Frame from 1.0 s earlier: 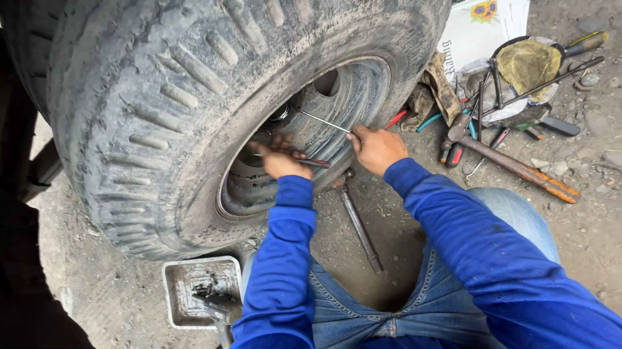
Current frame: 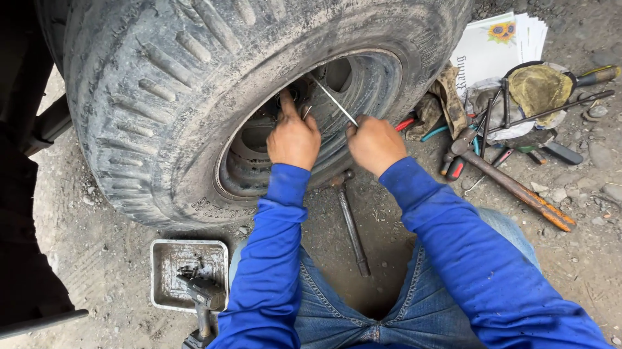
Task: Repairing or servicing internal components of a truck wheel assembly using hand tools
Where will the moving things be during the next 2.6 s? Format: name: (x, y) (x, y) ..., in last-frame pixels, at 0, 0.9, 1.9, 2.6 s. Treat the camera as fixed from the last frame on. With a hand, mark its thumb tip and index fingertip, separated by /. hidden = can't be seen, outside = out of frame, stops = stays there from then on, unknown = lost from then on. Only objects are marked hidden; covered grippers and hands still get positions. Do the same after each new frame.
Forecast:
long silver-shaft screwdriver: (344, 111) (352, 113) (333, 120) (317, 129)
red-and-black-handled screwdriver: (300, 124) (298, 137) (290, 132) (311, 150)
left hand: (308, 114)/(283, 93) (310, 128)/(290, 119) (299, 127)/(287, 116) (305, 113)/(319, 116)
right hand: (349, 128)/(354, 138) (356, 129)/(365, 134) (343, 135)/(344, 134) (323, 143)/(320, 148)

